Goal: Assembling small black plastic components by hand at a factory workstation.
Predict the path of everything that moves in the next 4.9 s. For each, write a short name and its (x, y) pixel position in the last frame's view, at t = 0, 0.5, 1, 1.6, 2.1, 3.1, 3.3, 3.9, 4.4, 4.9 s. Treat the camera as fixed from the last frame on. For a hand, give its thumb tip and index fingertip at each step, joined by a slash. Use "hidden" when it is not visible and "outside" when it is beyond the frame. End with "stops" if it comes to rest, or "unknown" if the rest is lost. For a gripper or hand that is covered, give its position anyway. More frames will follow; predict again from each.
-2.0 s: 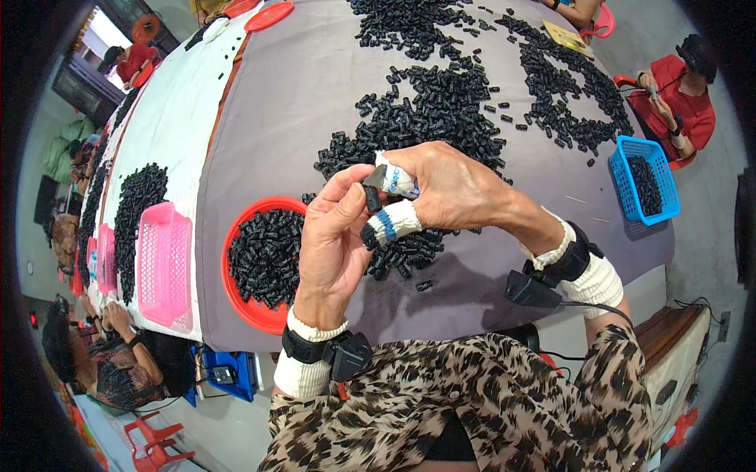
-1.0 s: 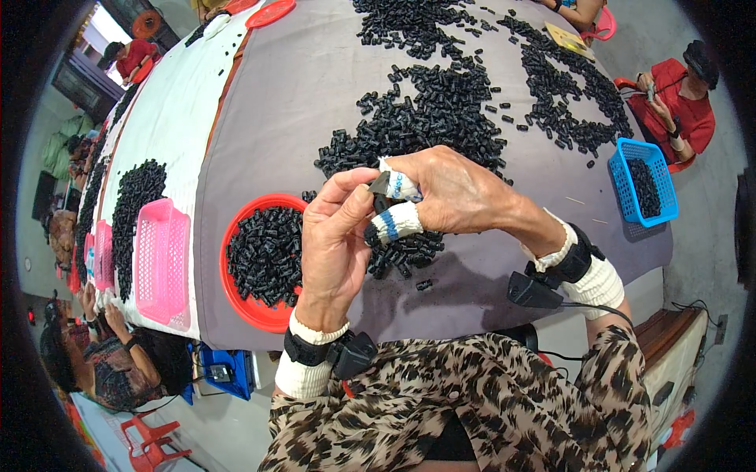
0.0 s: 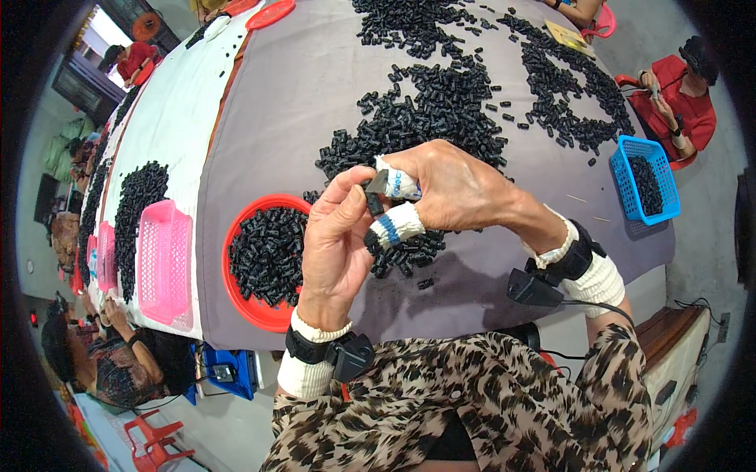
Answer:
small metal trimming blade: (378, 182) (380, 186) (380, 183) (380, 188) (382, 175) (378, 183) (379, 187) (411, 158) (447, 154) (400, 137)
left hand: (348, 191)/(366, 170) (351, 192)/(369, 170) (356, 187)/(370, 170) (353, 193)/(365, 174) (347, 186)/(363, 167) (356, 187)/(368, 169) (357, 188)/(370, 173) (240, 232)/(234, 221) (408, 229)/(418, 218) (406, 222)/(409, 207)
right hand: (382, 233)/(393, 202) (385, 226)/(395, 203) (383, 228)/(396, 200) (391, 220)/(405, 199) (390, 218)/(393, 197) (386, 222)/(399, 201) (387, 222)/(398, 204) (415, 187)/(425, 182) (459, 181)/(453, 180) (417, 163)/(420, 164)

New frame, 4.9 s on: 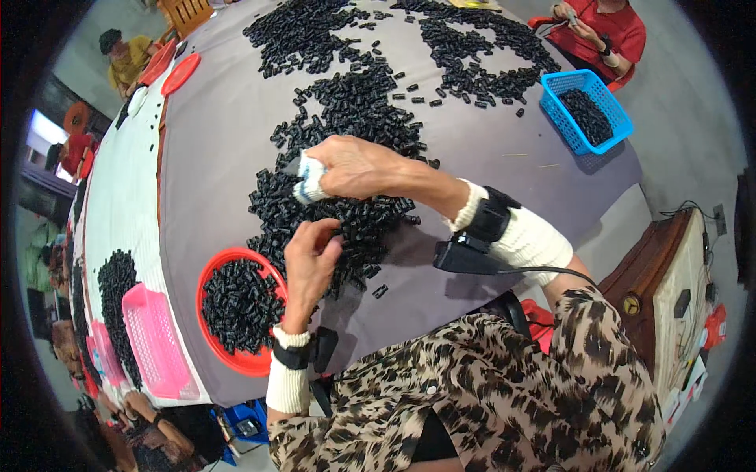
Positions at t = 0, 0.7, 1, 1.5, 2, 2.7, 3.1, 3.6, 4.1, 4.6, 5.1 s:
small metal trimming blade: (293, 168) (268, 192) (266, 205) (268, 220) (272, 225) (267, 218) (272, 213) (273, 223) (275, 226) (276, 225) (276, 214)
small black plastic tube: hidden (252, 240) (259, 239) (266, 242) (270, 245) (269, 233) (272, 235) (276, 241) (277, 243) (279, 243) (273, 237)
left hand: (336, 241)/(333, 226) (234, 245)/(240, 219) (239, 244)/(243, 219) (245, 243)/(254, 216) (248, 241)/(258, 217) (260, 240)/(260, 215) (250, 232)/(260, 209) stops
right hand: (316, 187)/(322, 185) (277, 233)/(286, 212) (271, 256)/(277, 228) (279, 264)/(289, 232) (283, 266)/(286, 235) (277, 260)/(284, 228) (282, 253)/(293, 227) (288, 257)/(297, 232) (292, 253)/(296, 234) (293, 256)/(298, 233) (285, 259)/(292, 231)

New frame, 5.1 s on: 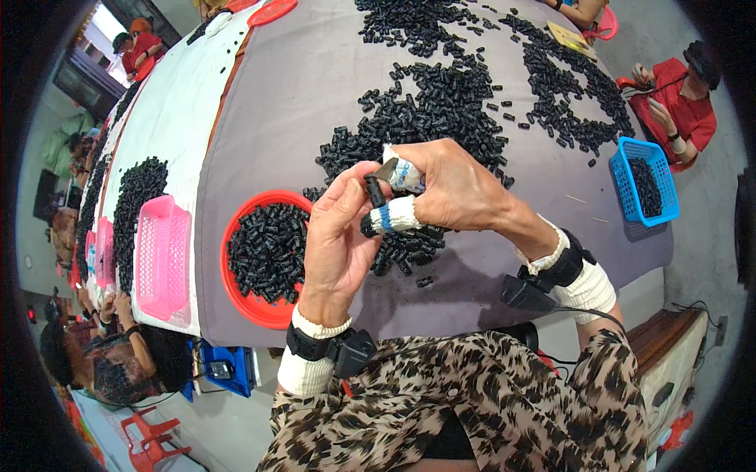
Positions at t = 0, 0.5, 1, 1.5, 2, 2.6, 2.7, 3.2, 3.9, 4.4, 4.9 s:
small metal trimming blade: (386, 170) (385, 169) (385, 170) (380, 181) (381, 187) (381, 186) (382, 187) (383, 182) (363, 181) (356, 190) (359, 200)
small black plastic tube: (374, 191) (377, 193) (373, 194) (376, 200) (377, 205) (380, 205) (380, 206) (374, 201) (355, 201) (354, 209) (358, 214)
left hand: (351, 183)/(368, 162) (361, 182)/(371, 161) (350, 182)/(370, 161) (349, 184)/(372, 170) (357, 187)/(375, 172) (361, 184)/(377, 174) (362, 183)/(376, 174) (356, 185)/(372, 174) (334, 191)/(350, 176) (334, 198)/(348, 181) (339, 194)/(353, 180)
right hand: (381, 217)/(393, 193) (385, 213)/(401, 190) (386, 212)/(395, 191) (386, 218)/(396, 197) (396, 219)/(399, 201) (390, 223)/(395, 202) (391, 221)/(397, 202) (386, 222)/(394, 200) (361, 223)/(373, 201) (363, 226)/(370, 204) (372, 220)/(373, 205)

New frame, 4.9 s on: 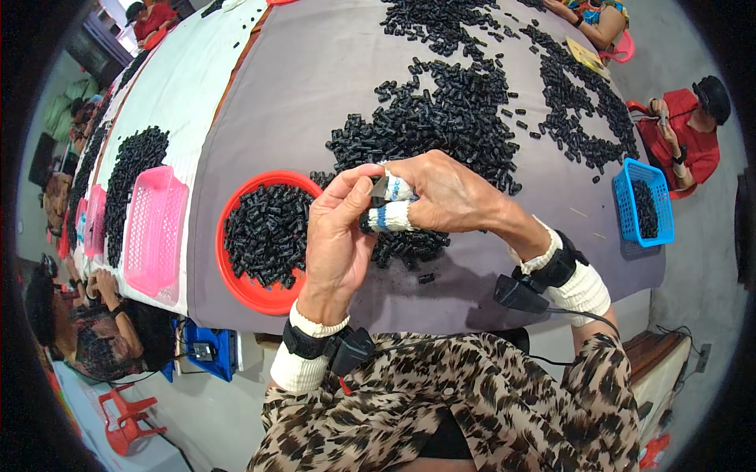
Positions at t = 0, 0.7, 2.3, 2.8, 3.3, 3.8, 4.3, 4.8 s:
small metal trimming blade: (379, 188) (418, 159) (427, 158) (418, 164) (406, 171) (404, 176) (403, 177) (406, 184)
small black plastic tube: (426, 278) (426, 278) (396, 170) (406, 179) (407, 190) (406, 193) (408, 192) (413, 200)
left hand: (360, 179)/(376, 167) (405, 252)/(406, 241) (371, 161)/(386, 143) (379, 165)/(394, 148) (386, 166)/(401, 154) (389, 171)/(400, 162) (388, 171)/(402, 159) (392, 180)/(407, 166)
right hand: (391, 210)/(392, 195) (440, 181)/(436, 179) (409, 190)/(414, 176) (407, 214)/(418, 184) (401, 218)/(407, 179) (412, 207)/(411, 192) (419, 206)/(410, 193) (406, 220)/(411, 197)

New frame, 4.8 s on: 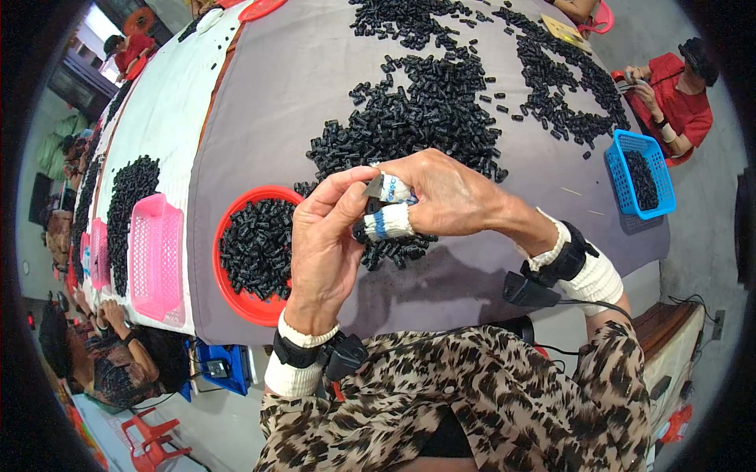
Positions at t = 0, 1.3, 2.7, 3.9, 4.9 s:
left hand: (354, 186)/(371, 170) (349, 183)/(366, 167) stops
right hand: (377, 223)/(382, 199) (388, 213)/(389, 196) (372, 223)/(386, 196) (378, 222)/(392, 196) (378, 220)/(390, 196)

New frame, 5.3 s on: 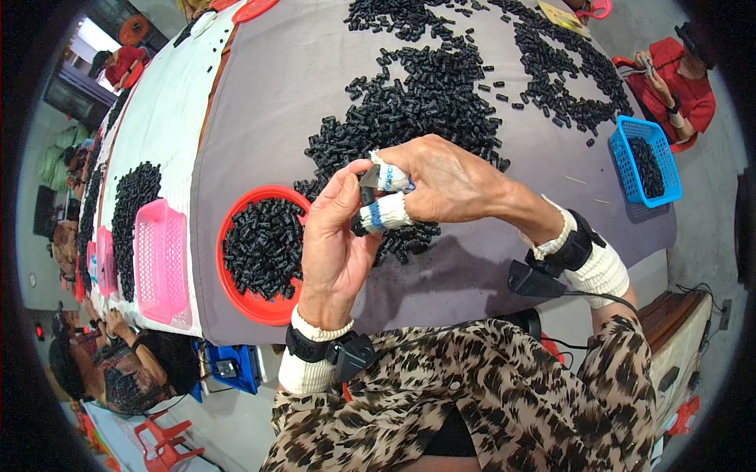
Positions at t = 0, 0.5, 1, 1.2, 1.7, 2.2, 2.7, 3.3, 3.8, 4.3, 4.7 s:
small metal trimming blade: (370, 177) (375, 180) (373, 176) (372, 179) (373, 182) (376, 170) (374, 159) (376, 167) (384, 156) (423, 154) (424, 160)
left hand: (340, 181)/(361, 160) (345, 184)/(365, 163) (346, 182)/(363, 165) (346, 183)/(362, 169) (342, 180)/(360, 165) (356, 188)/(366, 167) (338, 178)/(358, 161) (352, 194)/(358, 175) (240, 240)/(234, 230) (364, 203)/(355, 192) (374, 198)/(369, 185)
right hand: (376, 217)/(395, 193) (383, 211)/(401, 186) (379, 219)/(404, 190) (376, 221)/(399, 196) (386, 215)/(393, 196) (377, 216)/(391, 188) (372, 204)/(387, 178) (369, 212)/(381, 183) (378, 190)/(405, 183) (427, 179)/(434, 184) (436, 184)/(436, 185)

